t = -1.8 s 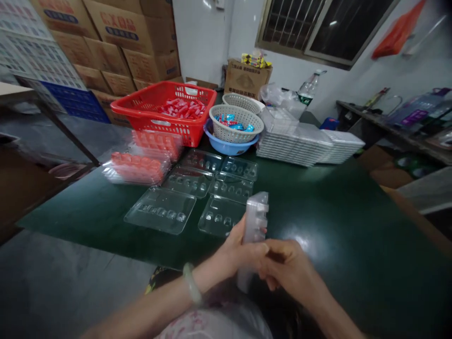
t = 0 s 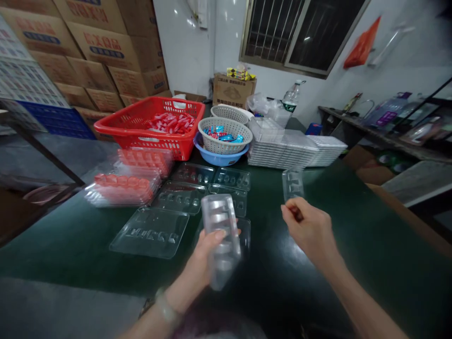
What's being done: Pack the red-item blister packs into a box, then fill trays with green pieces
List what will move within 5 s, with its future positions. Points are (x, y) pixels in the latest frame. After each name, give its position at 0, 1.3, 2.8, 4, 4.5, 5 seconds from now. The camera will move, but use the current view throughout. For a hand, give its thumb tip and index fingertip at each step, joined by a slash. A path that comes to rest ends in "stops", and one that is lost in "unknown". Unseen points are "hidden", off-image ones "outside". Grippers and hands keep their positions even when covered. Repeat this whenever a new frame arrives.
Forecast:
stack of clear plastic trays: (221, 238) (226, 239) (225, 230) (236, 236) (233, 243) (232, 245)
clear plastic blister tray: (293, 186) (268, 183) stops
left hand: (224, 230)/(231, 220) (217, 219)/(240, 214) (223, 222)/(232, 215) (229, 221)/(244, 218) (223, 225)/(243, 221) (223, 227)/(239, 221)
right hand: (282, 207)/(284, 211) (219, 245)/(232, 201) (227, 241)/(231, 210) (240, 238)/(257, 196) unknown

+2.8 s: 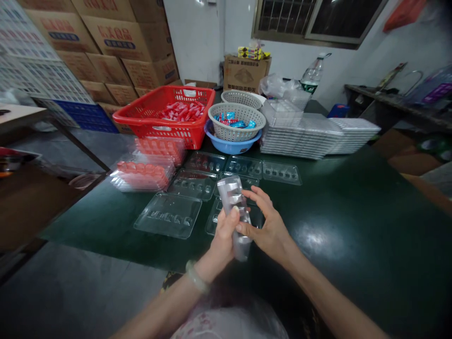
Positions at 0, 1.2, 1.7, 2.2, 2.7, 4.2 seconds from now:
stack of clear plastic trays: (235, 215) (246, 220) (245, 225) (243, 227) (228, 214) (253, 235)
clear plastic blister tray: hidden hidden hidden hidden (266, 214) (305, 226)
left hand: (233, 207)/(243, 201) (240, 207)/(255, 205) (233, 211)/(254, 208) (234, 212)/(250, 208) (226, 201)/(237, 201) (243, 221)/(261, 216)
right hand: (237, 226)/(241, 196) (251, 223)/(270, 183) unknown

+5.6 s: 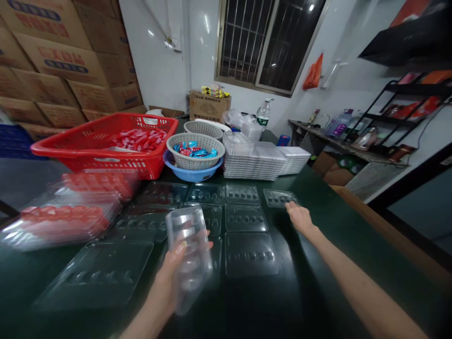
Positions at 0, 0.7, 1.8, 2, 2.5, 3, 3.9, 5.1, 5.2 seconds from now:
stack of clear plastic trays: (189, 254) (219, 259) (218, 258) (209, 253) (208, 256) (234, 266) (223, 272) (211, 257) (214, 258)
clear plastic blister tray: hidden hidden hidden (250, 236) (289, 222) (285, 221) stops
left hand: (185, 241)/(194, 226) (214, 244)/(227, 239) (225, 252)/(225, 236) (211, 238)/(218, 235) (212, 246)/(218, 234) (228, 248)/(240, 244) (204, 253)/(236, 244) (213, 244)/(223, 237) (216, 245)/(225, 238)
right hand: (293, 210)/(287, 209) (210, 281)/(220, 277) (222, 273)/(222, 283) (269, 251)/(269, 255) (307, 241)/(299, 242) (237, 270)/(256, 218) (214, 277)/(231, 225) (334, 284)/(317, 279) (324, 275)/(311, 268)

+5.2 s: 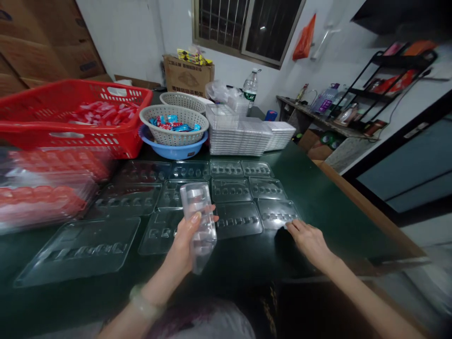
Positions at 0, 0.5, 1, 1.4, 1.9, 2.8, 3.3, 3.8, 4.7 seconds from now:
stack of clear plastic trays: (199, 224) (222, 239) (214, 238) (215, 236) (216, 238) (227, 229) (228, 230) (226, 226) (197, 207)
left hand: (199, 212)/(210, 208) (221, 227)/(236, 223) (211, 225)/(231, 222) (214, 226)/(226, 218) (211, 226)/(228, 222) (224, 215)/(237, 216) (219, 215)/(239, 219) (227, 216)/(235, 213) (204, 192)/(195, 188)
right hand: (299, 231)/(288, 227) (215, 257)/(218, 259) (210, 253)/(209, 258) (213, 250)/(212, 254) (211, 255)/(210, 255) (224, 246)/(223, 250) (223, 243)/(222, 255) (225, 237)/(227, 249) (293, 177)/(288, 178)

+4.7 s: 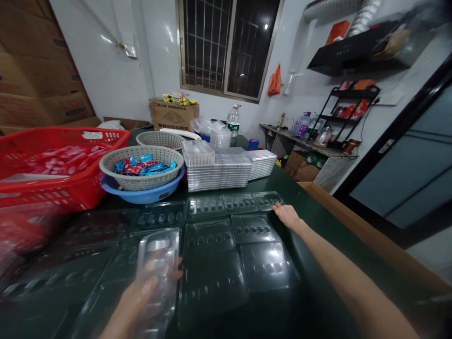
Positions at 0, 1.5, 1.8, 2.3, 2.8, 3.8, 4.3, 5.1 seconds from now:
stack of clear plastic trays: (157, 281) (204, 289) (203, 274) (192, 278) (218, 287) (214, 303) (208, 285) (233, 315)
clear plastic blister tray: hidden hidden (243, 237) (288, 220) (282, 221) stops
clear plastic blister tray: hidden hidden hidden hidden hidden hidden (324, 250) (303, 254)
left hand: (163, 260)/(162, 246) (208, 273)/(213, 256) (207, 256)/(212, 247) (197, 260)/(200, 245) (218, 269)/(226, 258) (217, 286)/(222, 266) (212, 267)/(212, 246) (229, 289)/(241, 266)
right hand: (282, 211)/(277, 212) (204, 302)/(216, 303) (262, 264)/(262, 268) (307, 236)/(298, 232) (231, 288)/(231, 287) (214, 331)/outside (344, 275)/(337, 276) outside

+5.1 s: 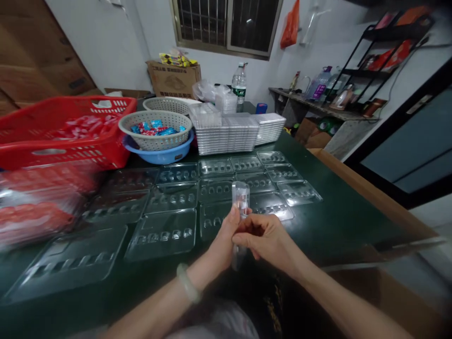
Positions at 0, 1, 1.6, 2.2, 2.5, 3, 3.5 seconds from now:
stack of clear plastic trays: (240, 221) (229, 223) (229, 223) (228, 223) (228, 222) (217, 210) (226, 218)
clear plastic blister tray: hidden hidden hidden hidden hidden (299, 204) (315, 216)
left hand: (237, 205)/(246, 199) (213, 206)/(236, 200) (214, 205)/(236, 199) (213, 205)/(235, 199) (226, 210)/(240, 205) (225, 204)/(225, 190) (225, 206)/(234, 196)
right hand: (232, 239)/(234, 239) (224, 235)/(223, 241) (224, 234)/(224, 240) (225, 231)/(225, 240) (229, 233)/(230, 242) (317, 220)/(318, 228) (349, 235)/(335, 232)

